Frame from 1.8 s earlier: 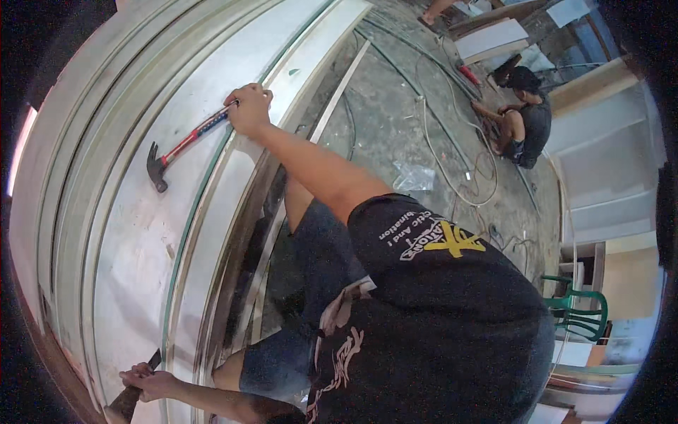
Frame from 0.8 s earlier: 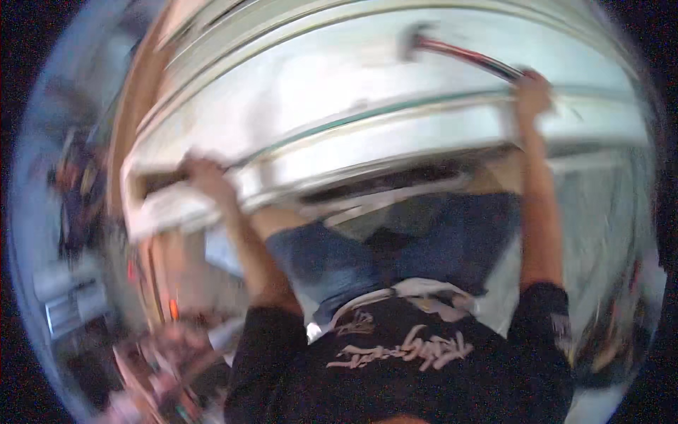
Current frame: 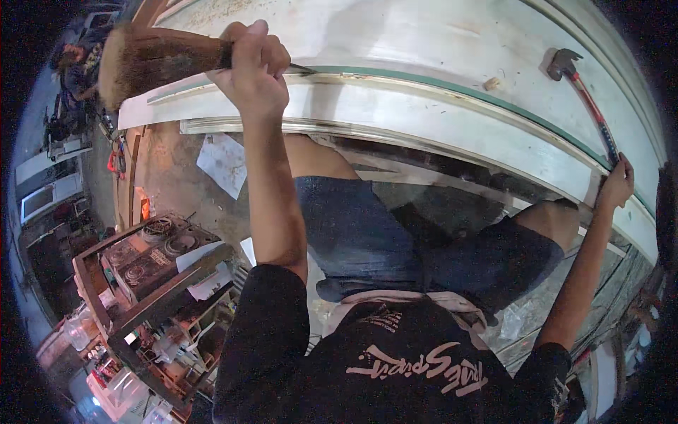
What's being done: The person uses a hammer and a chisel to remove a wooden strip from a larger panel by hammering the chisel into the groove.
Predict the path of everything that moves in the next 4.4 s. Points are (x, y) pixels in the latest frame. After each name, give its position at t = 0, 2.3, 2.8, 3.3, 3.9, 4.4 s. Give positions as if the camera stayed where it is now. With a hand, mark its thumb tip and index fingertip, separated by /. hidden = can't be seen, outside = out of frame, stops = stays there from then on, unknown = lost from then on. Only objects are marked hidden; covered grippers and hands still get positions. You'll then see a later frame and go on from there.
claw hammer with red and black handle: (588, 104) hidden hidden hidden (568, 46) hidden
chisel with wooden handle: (217, 55) (242, 50) (230, 50) (223, 50) (275, 17) (287, 2)
left hand: (260, 23)/(242, 55) (228, 21)/(224, 57) (229, 18)/(209, 53) (257, 24)/(260, 41) (306, 10)/(300, 29) (312, 2)/(314, 14)

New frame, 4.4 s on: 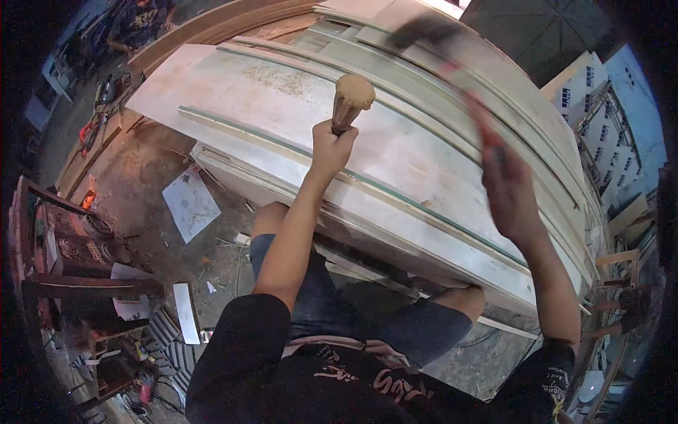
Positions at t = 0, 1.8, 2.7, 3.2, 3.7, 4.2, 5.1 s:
claw hammer with red and black handle: (469, 98) (418, 159) stops
chisel with wooden handle: (343, 119) (329, 133) (395, 191) (393, 171) (395, 164) (397, 156) (371, 125)
long wooden strip with green edge: (376, 188) (376, 188) (343, 173) (344, 173) (350, 178) (357, 181) (348, 182)
left hand: (356, 127)/(352, 133) (311, 152)/(332, 153) (301, 147)/(297, 150) stops
right hand: (501, 140)/(493, 156) (410, 155)/(427, 141) (412, 206)/(421, 186) (423, 173)/(421, 151) unknown

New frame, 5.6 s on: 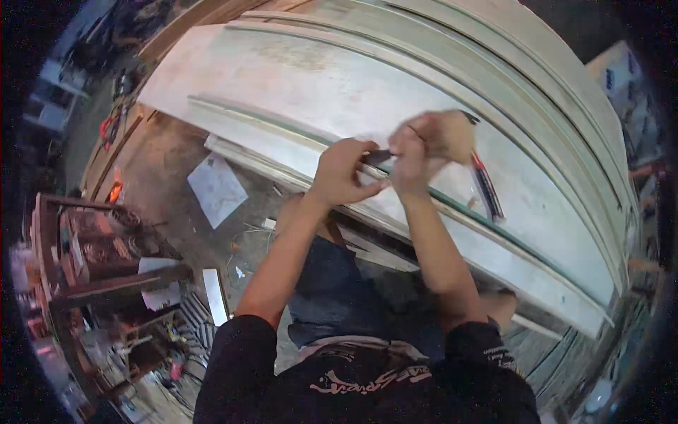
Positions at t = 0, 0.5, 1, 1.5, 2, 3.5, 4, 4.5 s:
claw hammer with red and black handle: (479, 171) (476, 154) (502, 110) (571, 110) (490, 156) (533, 109) (523, 183) (484, 158)
chisel with wooden handle: (413, 146) (388, 137) (383, 130) (376, 129) (365, 122) (381, 113) stops
long wooden strip with green edge: (383, 176) (410, 181) (410, 181) (410, 181) (410, 181) (406, 171) (409, 163) (398, 170)
left hand: (385, 180)/(378, 146) (386, 141)/(373, 147) (382, 138)/(371, 142) (381, 141)/(368, 144) (377, 133)/(371, 136) (350, 135)/(346, 134) (353, 128)/(348, 128) (340, 139)/(340, 136)
right hand: (401, 126)/(408, 124) (463, 172)/(484, 156) (493, 135)/(499, 128) (562, 144)/(536, 165) (503, 161)/(490, 183) (546, 115)/(535, 141) (529, 178)/(518, 198) (485, 173)/(503, 170)

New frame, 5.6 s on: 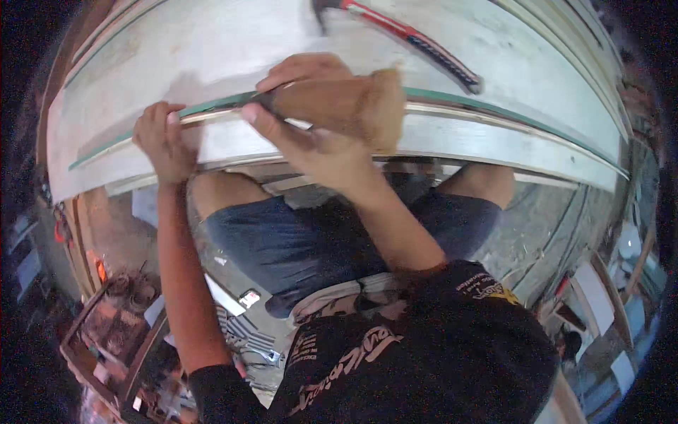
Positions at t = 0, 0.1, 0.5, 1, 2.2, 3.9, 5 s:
chisel with wooden handle: (281, 102) (285, 102) (326, 100) (119, 165) hidden hidden (348, 51)
long wooden strip with green edge: (318, 104) (324, 104) (334, 94) (293, 94) (265, 97) (218, 93) (227, 97)
left hand: (172, 112)/(178, 104) (172, 112)/(178, 103) (179, 108)/(183, 98) (183, 101)/(185, 95) (197, 100)/(193, 99) (156, 113)/(155, 101) (154, 116)/(151, 100)
right hand: (249, 112)/(263, 108) (257, 124)/(271, 116) (322, 114)/(345, 95) (102, 208)/(82, 188) unknown

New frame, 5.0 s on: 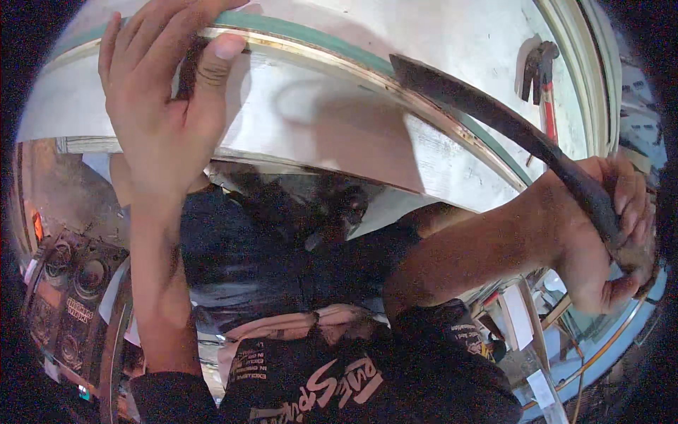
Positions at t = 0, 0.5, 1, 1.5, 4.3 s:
claw hammer with red and black handle: (549, 111) (549, 111) (543, 110) (539, 99) hidden
chisel with wooden handle: (561, 167) (597, 183) outside outside outside
long wooden strip with green edge: (355, 58) (407, 84) stops
left hand: (240, 22)/outside (397, 124)/(422, 13) (443, 40)/(392, 11) (457, 8)/(419, 7) (403, 66)/outside

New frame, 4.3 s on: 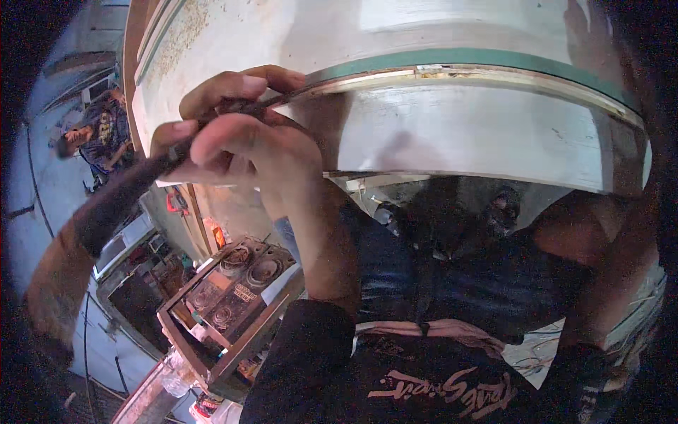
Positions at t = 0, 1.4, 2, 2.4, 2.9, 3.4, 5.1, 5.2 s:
chisel with wooden handle: (132, 189) (117, 205) (160, 113) (164, 105) (178, 152) (127, 158) (132, 163) (138, 156)
long wooden strip with green edge: (445, 61) (445, 61) (445, 61) (451, 32) (417, 46) (414, 46) hidden hidden
left hand: (189, 158)/(180, 119) (196, 104)/(175, 121) (200, 60)/(217, 60) (199, 55)/(215, 58) (198, 94)/(203, 100) (165, 118)/(182, 102) (125, 170)/(200, 79) (131, 164)/(209, 76)

